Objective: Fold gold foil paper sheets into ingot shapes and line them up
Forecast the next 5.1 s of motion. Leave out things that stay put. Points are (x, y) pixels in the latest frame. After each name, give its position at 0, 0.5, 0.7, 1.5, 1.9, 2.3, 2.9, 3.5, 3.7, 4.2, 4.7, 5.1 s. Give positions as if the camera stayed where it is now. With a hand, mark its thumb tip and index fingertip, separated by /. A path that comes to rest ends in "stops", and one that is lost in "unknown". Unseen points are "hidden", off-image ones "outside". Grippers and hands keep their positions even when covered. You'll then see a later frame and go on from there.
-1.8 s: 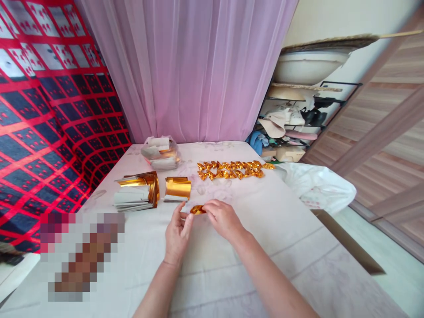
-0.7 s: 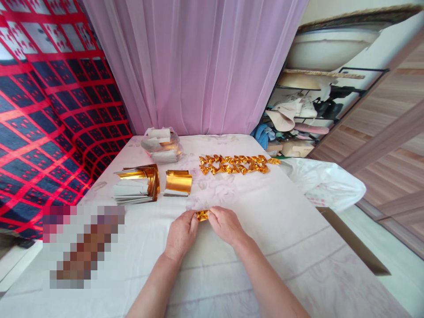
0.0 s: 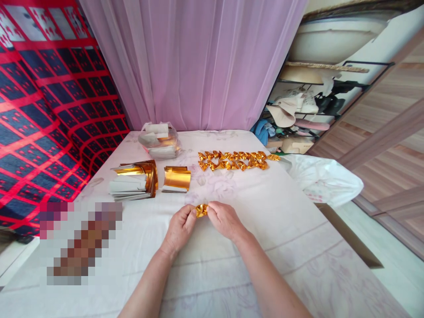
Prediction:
gold foil ingot: (201, 210) (199, 210) (201, 212) (200, 208) (201, 208) (203, 197) (195, 153) stops
left hand: (196, 209)/(198, 217) (191, 207)/(194, 215) (194, 209)/(196, 218) (193, 206)/(193, 215) (193, 207)/(194, 214) (177, 200)/(182, 209) (148, 196)/(159, 201) (151, 196)/(162, 201) stops
right hand: (210, 207)/(209, 217) (208, 208)/(209, 219) (209, 209)/(209, 220) (209, 209)/(211, 219) (209, 207)/(212, 218) (213, 199)/(213, 207) (201, 156)/(201, 158) (205, 154)/(204, 155) (200, 159)/(198, 160) (197, 162)/(197, 162) (198, 172)/(194, 169) (192, 177)/(192, 176)

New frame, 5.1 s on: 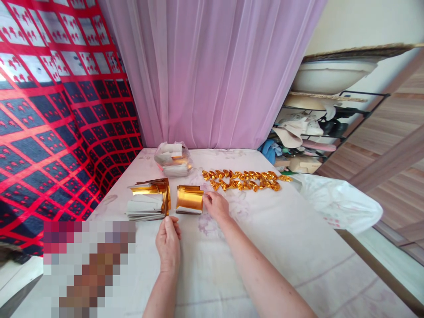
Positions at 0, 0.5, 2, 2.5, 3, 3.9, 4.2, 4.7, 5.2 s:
gold foil sheet: (190, 198) (191, 196) (240, 212) (239, 213) (241, 222) (223, 272) (223, 276) (221, 267) (222, 263)
small stack of gold foil sheets: (189, 201) (189, 201) (200, 200) (188, 198) stops
left hand: (169, 216)/(177, 222) (170, 216)/(177, 222) (199, 215)/(205, 212) (188, 211)/(189, 207) (209, 264)/(211, 247) (214, 273)/(218, 257) (217, 277)/(221, 263) (211, 281)/(216, 257) (212, 282)/(210, 249)
right hand: (205, 196)/(204, 195) (203, 195)/(201, 198) (257, 217)/(253, 218) (259, 221)/(255, 221) (260, 239)/(253, 233) (243, 302)/(235, 302) (247, 311)/(237, 311) (236, 268)/(235, 279) (236, 258)/(233, 264)

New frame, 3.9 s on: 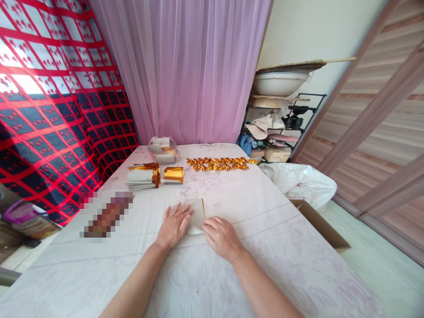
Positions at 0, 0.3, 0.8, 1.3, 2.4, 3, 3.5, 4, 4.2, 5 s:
left hand: (188, 217)/(194, 211) (190, 218)/(196, 215) (185, 219)/(191, 209) (187, 221)/(185, 200) (189, 223)/(192, 209) (198, 230)/(200, 214) stops
right hand: (207, 231)/(201, 231) (207, 232)/(202, 234) (203, 213)/(203, 219) (204, 207)/(202, 211) (203, 205)/(203, 210) (204, 204)/(203, 209) (207, 205)/(204, 206) (201, 212)/(198, 211) stops

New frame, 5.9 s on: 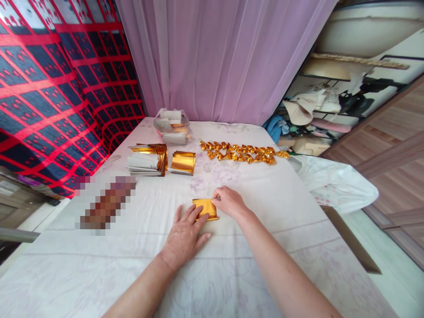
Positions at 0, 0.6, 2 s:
gold foil sheet: (205, 209) (205, 209) (213, 200)
left hand: (208, 234)/(208, 216) (208, 233)/(209, 216) (208, 187)/(203, 191)
right hand: (215, 200)/(213, 200) (215, 202)/(211, 202) (228, 193)/(226, 197)

